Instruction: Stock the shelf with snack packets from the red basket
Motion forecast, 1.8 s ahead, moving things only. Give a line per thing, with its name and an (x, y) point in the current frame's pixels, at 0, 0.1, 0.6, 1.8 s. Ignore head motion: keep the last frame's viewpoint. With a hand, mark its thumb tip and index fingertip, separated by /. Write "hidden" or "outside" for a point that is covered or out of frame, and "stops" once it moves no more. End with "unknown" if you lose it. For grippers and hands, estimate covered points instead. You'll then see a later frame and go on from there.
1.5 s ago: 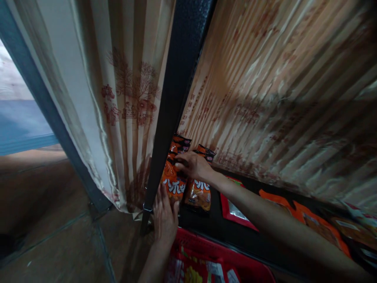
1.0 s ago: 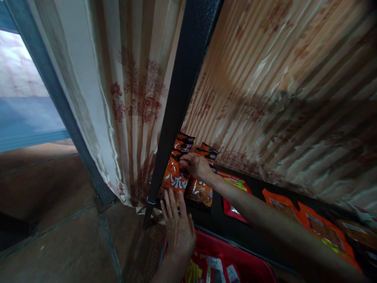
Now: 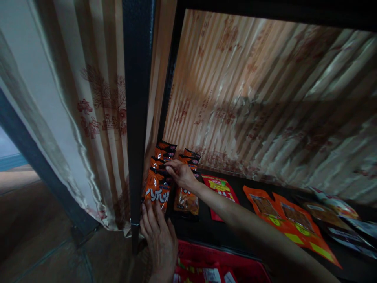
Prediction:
left hand: (164, 219)/(157, 201) (164, 219)/(158, 201) (164, 218)/(162, 201) (185, 224)/(184, 203)
right hand: (167, 168)/(164, 166) (174, 162)/(170, 160) (194, 156)/(192, 151) unknown

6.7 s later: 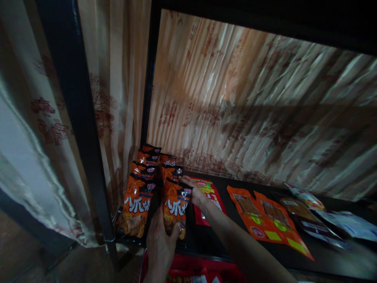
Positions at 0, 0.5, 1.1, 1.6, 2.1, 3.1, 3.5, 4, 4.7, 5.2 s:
orange and black snack packet: (176, 208) (171, 205) (172, 205) (171, 205) (172, 204) (168, 194) stops
left hand: (173, 222)/(161, 207) (168, 219)/(156, 204) (169, 219)/(157, 205) (168, 219)/(157, 205) (170, 220)/(160, 204) (163, 224)/(165, 204) (165, 225)/(167, 204) (167, 226)/(169, 204) stops
right hand: (181, 177)/(180, 175) (177, 171)/(178, 170) (175, 170)/(176, 173) (186, 171)/(185, 174) (179, 193)/(179, 192) (175, 183)/(175, 180) (174, 185)/(175, 185) (172, 153)/(168, 151) (161, 148)/(157, 147) (164, 150)/(161, 150)

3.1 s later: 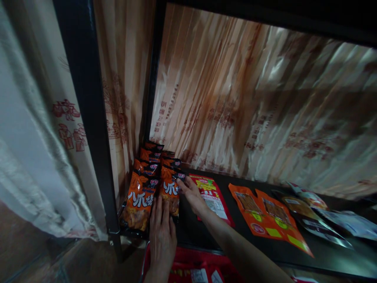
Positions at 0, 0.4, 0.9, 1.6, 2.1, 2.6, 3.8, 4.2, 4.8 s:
right hand: (178, 180)/(178, 177) (177, 181)/(178, 182) (174, 150)/(171, 148) (163, 145)/(160, 144) (166, 147)/(164, 147) (165, 147)/(162, 146) (174, 151)/(174, 155) unknown

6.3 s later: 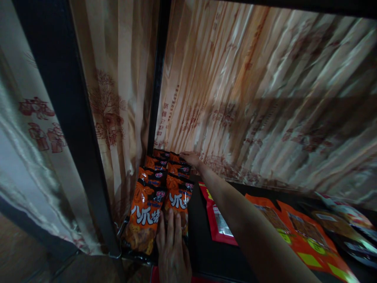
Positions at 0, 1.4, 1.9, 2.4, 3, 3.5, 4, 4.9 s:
right hand: (179, 156)/(178, 156) (181, 156)/(181, 159) (182, 157)/(181, 159) (181, 157)/(180, 159) (176, 152)/(173, 151) (171, 155)/(167, 155) (171, 157)/(165, 154) (192, 177)/(185, 172)

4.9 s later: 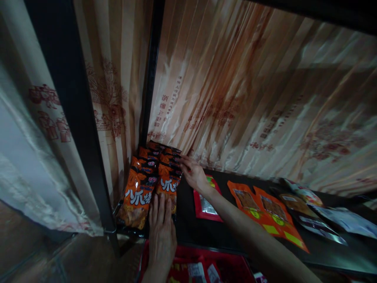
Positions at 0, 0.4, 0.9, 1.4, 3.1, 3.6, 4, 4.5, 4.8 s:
left hand: (166, 219)/(170, 198) (168, 226)/(172, 204) (165, 232)/(167, 207) (164, 230)/(166, 210) (162, 226)/(166, 218) (162, 225)/(166, 213) stops
right hand: (182, 164)/(176, 160) (191, 217)/(184, 207) (178, 210)/(173, 198) (177, 206)/(174, 195) (175, 210)/(172, 205) unknown

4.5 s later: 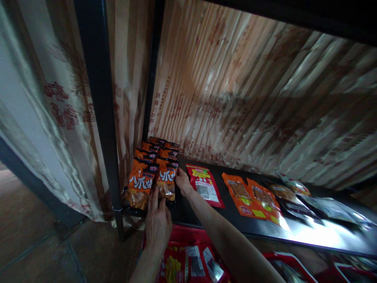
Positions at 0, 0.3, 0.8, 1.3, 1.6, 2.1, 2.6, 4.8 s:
left hand: (162, 208)/(166, 198) (162, 208)/(166, 198) (165, 208)/(169, 201) (181, 259)/(182, 261) outside outside outside outside
right hand: (173, 174)/(171, 169) (174, 176)/(172, 170) (178, 177)/(177, 172) outside outside outside outside outside

